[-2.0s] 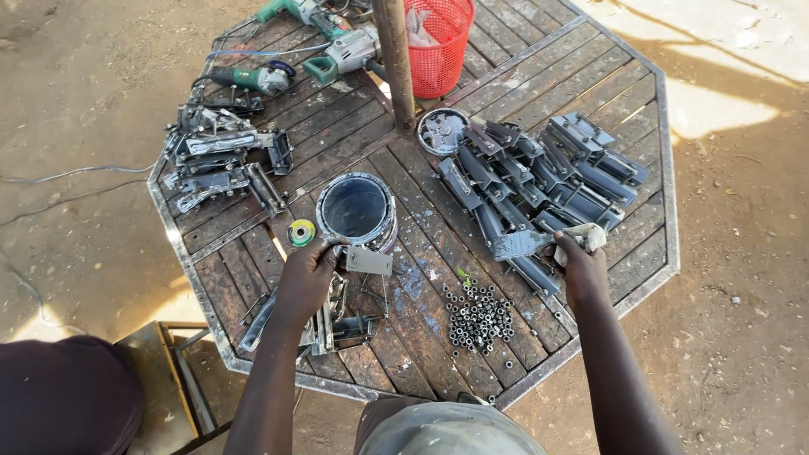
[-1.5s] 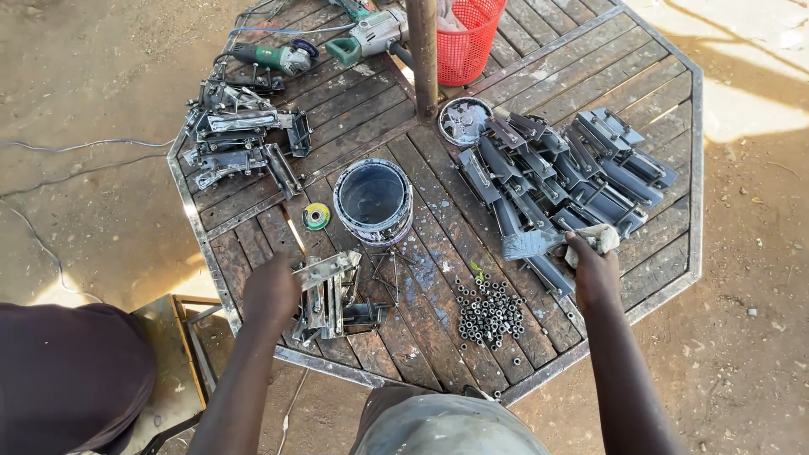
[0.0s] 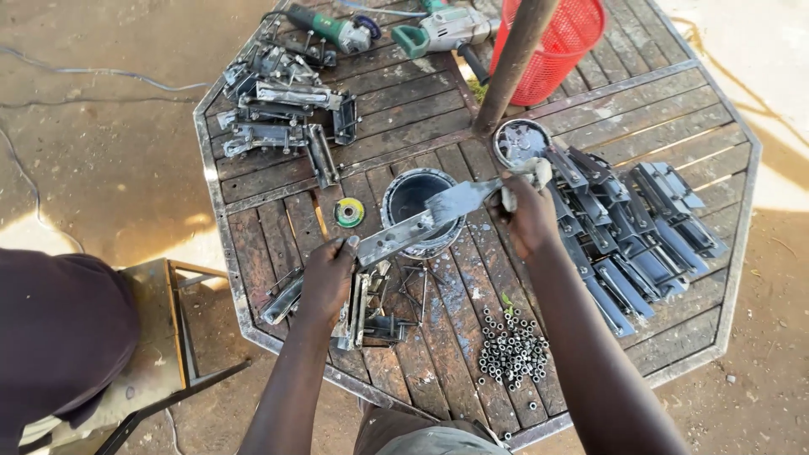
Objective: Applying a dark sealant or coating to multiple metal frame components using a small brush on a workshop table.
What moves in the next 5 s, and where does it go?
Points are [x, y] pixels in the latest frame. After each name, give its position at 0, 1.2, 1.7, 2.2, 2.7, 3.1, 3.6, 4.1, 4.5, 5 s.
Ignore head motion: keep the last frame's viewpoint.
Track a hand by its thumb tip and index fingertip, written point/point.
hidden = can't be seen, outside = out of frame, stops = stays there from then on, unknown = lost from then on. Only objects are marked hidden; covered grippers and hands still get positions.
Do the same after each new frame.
paintbrush with rag-wrapped handle: [487, 190] [543, 207] [573, 212] [598, 223] [613, 235] [485, 202] [418, 197] [468, 190] [466, 207] [488, 193]
metal angle bracket with holes: [402, 235] [449, 230] [452, 231] [464, 237] [472, 241] [406, 250] [348, 246] [384, 230] [416, 229] [424, 219]
left hand: [348, 243]/[356, 243] [396, 222]/[404, 227] [392, 226]/[406, 243] [405, 229]/[416, 250] [415, 234]/[426, 252] [356, 252]/[372, 265] [310, 256]/[322, 271] [345, 236]/[357, 250] [384, 227]/[394, 237] [381, 221]/[391, 227]
right hand: [506, 175]/[501, 183] [555, 198]/[555, 199] [583, 215]/[577, 216] [610, 221]/[600, 221] [613, 237]/[612, 237] [493, 202]/[494, 202] [420, 200]/[428, 202] [481, 185]/[482, 186] [480, 196]/[477, 197] [504, 187]/[500, 188]

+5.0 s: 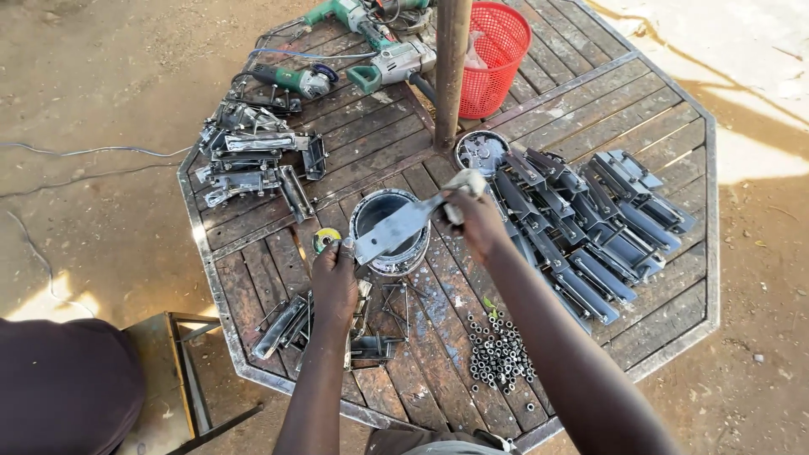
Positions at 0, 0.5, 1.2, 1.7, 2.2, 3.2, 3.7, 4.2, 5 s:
paintbrush with rag-wrapped handle: [435, 202] [465, 187] [460, 192] [480, 183] [496, 173] [500, 180] [504, 186] [465, 209] [493, 198]
metal angle bracket with holes: [386, 235] [388, 234] [380, 236] [373, 236] [395, 224] [406, 222] [413, 218] [411, 233] [409, 235]
left hand: [344, 243]/[356, 248] [336, 242]/[350, 247] [333, 257]/[341, 259] [335, 255]/[341, 255] [356, 249]/[356, 257] [371, 245]/[367, 253] [377, 243]/[375, 251] [368, 234]/[379, 240] [362, 236]/[377, 251]
right hand: [448, 194]/[445, 196] [476, 182]/[474, 186] [479, 187]/[474, 184] [489, 182]/[487, 182] [514, 171]/[515, 165] [518, 182]/[517, 176] [521, 185]/[520, 181] [482, 201]/[474, 199] [515, 196]/[513, 188]

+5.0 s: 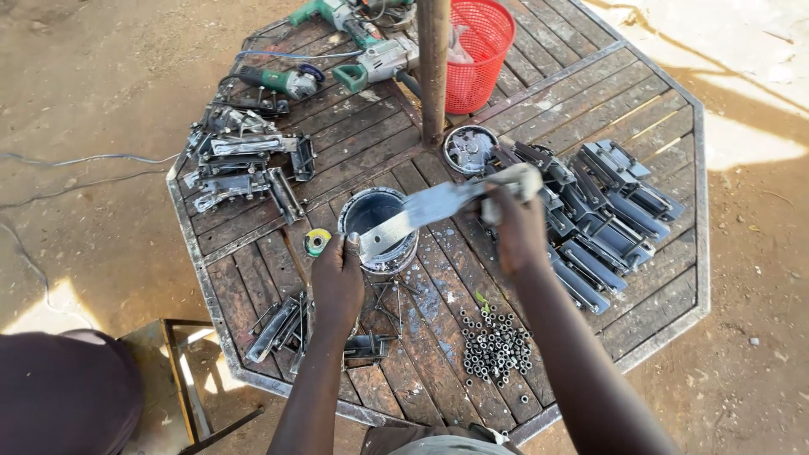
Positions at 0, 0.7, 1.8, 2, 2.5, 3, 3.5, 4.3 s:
paintbrush with rag-wrapped handle: [473, 191] [455, 216] [531, 277] [526, 285] [530, 264] [436, 253] [502, 235] [430, 258]
metal angle bracket with holes: [392, 231] [401, 241] [373, 258] [374, 255] [380, 284] [399, 282] [397, 274] [396, 270]
left hand: [344, 234]/[360, 248] [356, 238]/[369, 245] [345, 296]/[345, 312] [343, 298]/[343, 307] [351, 317]/[347, 315] [364, 306]/[364, 306] [360, 299]/[361, 300] [372, 295]/[374, 288]
right hand: [494, 188]/[492, 180] [460, 212]/[459, 210] [544, 270]/[540, 276] [542, 279]/[541, 285] [552, 260]/[549, 260] [444, 238]/[445, 242] [506, 220]/[510, 227] [437, 259]/[432, 258]

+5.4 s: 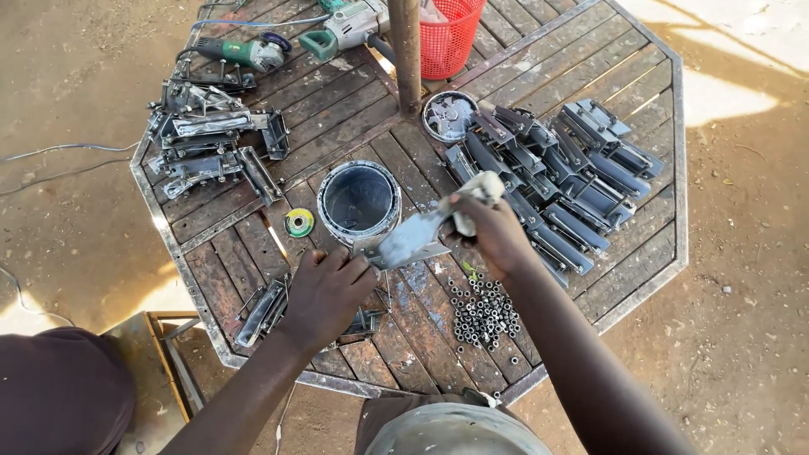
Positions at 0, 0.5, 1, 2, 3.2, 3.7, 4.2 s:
paintbrush with rag-wrapped handle: [440, 215] [507, 217] [468, 209] [430, 213] [485, 176] [465, 196] [481, 230]
metal angle bracket with holes: [404, 250] [342, 241] [368, 257] [326, 255] [368, 241] [369, 237] [380, 242]
left hand: [361, 282]/[367, 271] [309, 260]/[316, 271] [328, 268]/[337, 284] [300, 295]/[295, 304] [339, 295]/[322, 303] [337, 281]/[333, 292] [340, 277]/[339, 289]
right hand: [449, 202]/[448, 205] [518, 214]/[515, 208] [466, 210]/[473, 203] [430, 261]/[431, 222] [507, 179]/[495, 178] [476, 228]/[475, 202] [509, 240]/[497, 217]

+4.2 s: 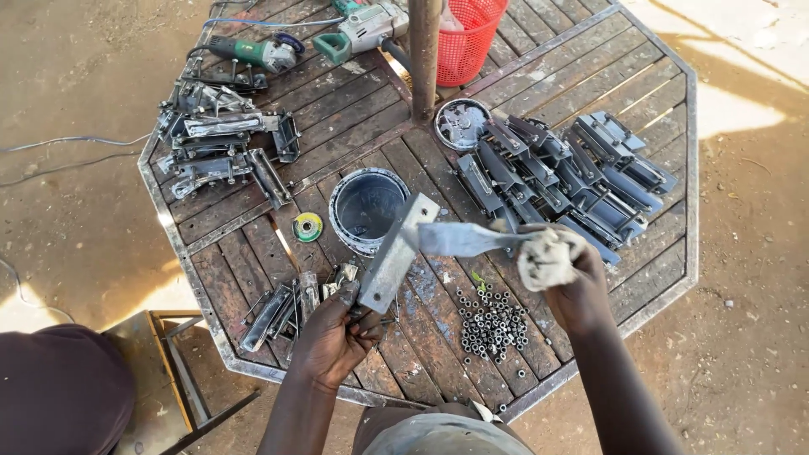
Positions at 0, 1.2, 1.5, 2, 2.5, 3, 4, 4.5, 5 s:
paintbrush with rag-wrapped handle: [499, 243] [467, 201] [409, 190] [397, 196] stops
metal angle bracket with holes: [398, 253] [344, 264] [326, 260] [311, 246] [301, 248] [284, 236] [299, 229] [313, 234] [324, 241]
metal strip with two long bolts: [394, 288] [394, 288] [394, 288] [394, 288] [394, 288] [409, 283] [419, 325] [402, 285] [372, 247]
metal strip with two long bolts: [377, 284] [377, 284] [377, 284] [377, 284] [377, 284] [393, 320] [387, 361] stops
left hand: [357, 287]/[356, 300] [319, 294]/[315, 289] [294, 301]/[298, 292] [280, 278]/[290, 275] [266, 274]/[278, 275] [255, 261]/[266, 266] [269, 251]/[274, 265] [278, 263]/[293, 271] [287, 272]/[302, 280]
right hand: [535, 258]/[523, 234] [456, 234]/[468, 208] [425, 213]/[414, 194] [410, 222]/[412, 188] [415, 280]/[416, 270] [403, 289]/[413, 274] [413, 328]/[417, 322] [409, 279]/[403, 269] [383, 253]/[371, 240]

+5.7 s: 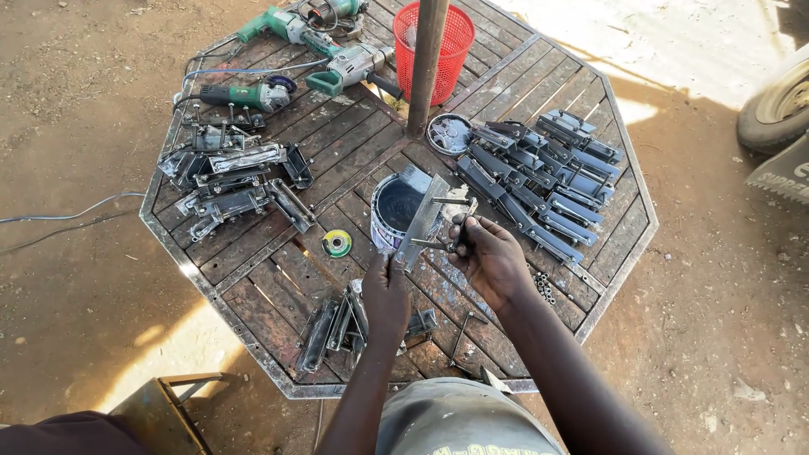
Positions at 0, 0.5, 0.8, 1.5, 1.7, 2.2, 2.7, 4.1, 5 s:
paintbrush with rag-wrapped handle: [440, 193] [440, 193] [440, 193] [440, 193] [440, 193] [440, 193] [440, 193] [404, 196] [428, 206]
metal angle bracket with holes: [421, 222] [432, 238] [433, 256] [422, 293] [422, 230] [413, 224] [396, 239] [345, 226] [344, 206]
metal strip with two long bolts: [455, 225] [446, 235] [441, 250] [433, 245] [431, 243] [413, 235] hidden hidden hidden
left hand: [389, 259]/[402, 263] [397, 265]/[409, 266] [404, 276]/[412, 269] [403, 273]/[402, 278] [374, 216]/[371, 208] [420, 232]/[428, 253] [409, 235]/[417, 269] [344, 230]/[340, 263] [364, 208]/[326, 225]
right hand: [472, 222]/[458, 220] [459, 233]/[450, 231] [469, 232]/[490, 235] [439, 273]/[436, 265] [431, 235]/[437, 233] [421, 230]/[429, 238] [413, 254]/[417, 257] [407, 196]/[412, 186] [431, 198]/[435, 191]

